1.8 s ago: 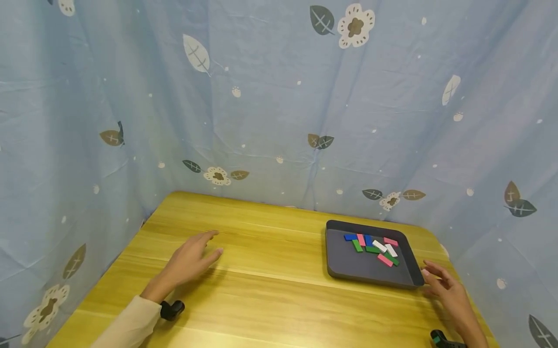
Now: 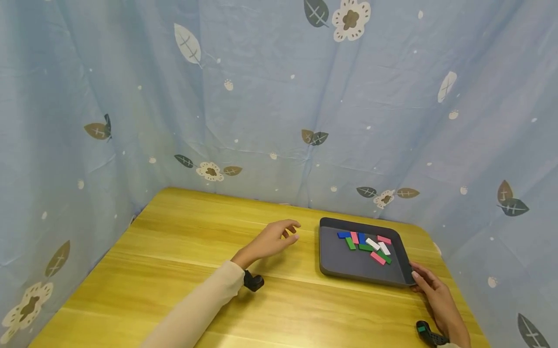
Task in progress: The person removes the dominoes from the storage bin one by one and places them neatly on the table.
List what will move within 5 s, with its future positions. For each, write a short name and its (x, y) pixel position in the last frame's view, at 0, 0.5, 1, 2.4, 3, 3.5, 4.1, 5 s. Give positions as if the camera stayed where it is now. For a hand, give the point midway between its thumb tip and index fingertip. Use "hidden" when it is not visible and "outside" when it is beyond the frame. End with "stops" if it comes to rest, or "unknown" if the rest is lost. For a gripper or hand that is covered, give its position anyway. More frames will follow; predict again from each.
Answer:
left hand: (298, 232) (325, 237) (350, 240) (362, 235) (358, 248) (354, 249) (350, 248) (349, 245)

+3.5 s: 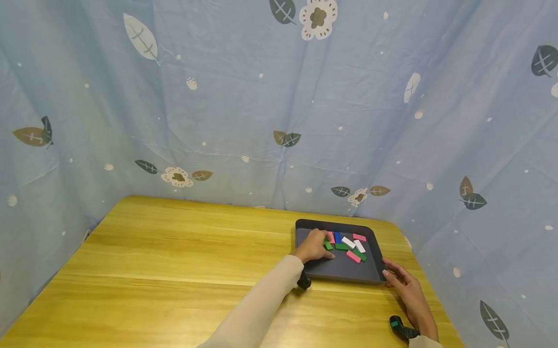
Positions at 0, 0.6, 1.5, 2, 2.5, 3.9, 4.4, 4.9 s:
green domino: (328, 246) (327, 244) (327, 244) (332, 243) (323, 242) (284, 237) (264, 236) (235, 233)
left hand: (330, 250) (327, 248) (326, 246) (331, 246) (321, 245) (282, 239) (261, 237) (233, 234)

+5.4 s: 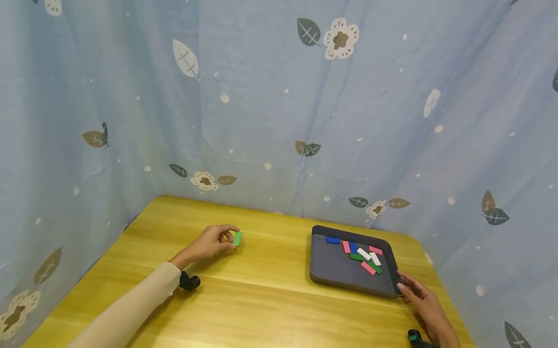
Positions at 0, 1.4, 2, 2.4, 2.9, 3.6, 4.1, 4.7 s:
green domino: (238, 239) (213, 240) stops
left hand: (235, 239) (209, 240) (210, 240) (210, 238) (211, 233) (247, 230) (279, 236) (308, 243)

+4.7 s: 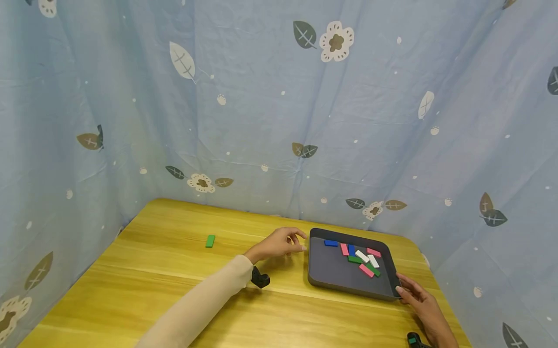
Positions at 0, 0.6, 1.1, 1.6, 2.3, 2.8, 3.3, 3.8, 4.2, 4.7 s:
blue domino: (331, 243) (331, 243) (331, 243) (332, 243) (335, 254) (336, 256) (336, 258) (340, 255) (339, 251) (335, 250)
left hand: (305, 245) (327, 246) (337, 247) (335, 245) (332, 252) (336, 258) (335, 259) (338, 258) (338, 254) (333, 251)

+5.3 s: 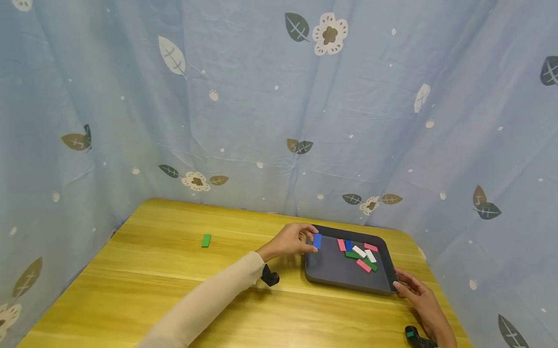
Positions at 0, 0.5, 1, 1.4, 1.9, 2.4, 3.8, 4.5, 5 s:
blue domino: (317, 241) (299, 241) (278, 236) (263, 234) (245, 237) (231, 237) (216, 239) stops
left hand: (316, 244) (297, 243) (276, 238) (261, 237) (243, 239) (228, 239) (213, 241) (217, 234) (233, 231)

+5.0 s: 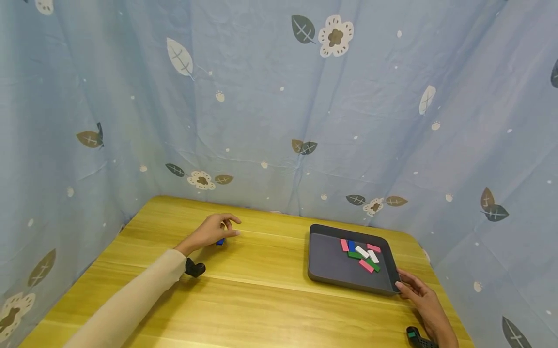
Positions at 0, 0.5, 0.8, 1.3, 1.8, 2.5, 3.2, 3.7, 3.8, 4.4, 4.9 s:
left hand: (237, 229) (262, 231) (279, 233) (307, 238) (331, 245) (354, 256) (354, 261) stops

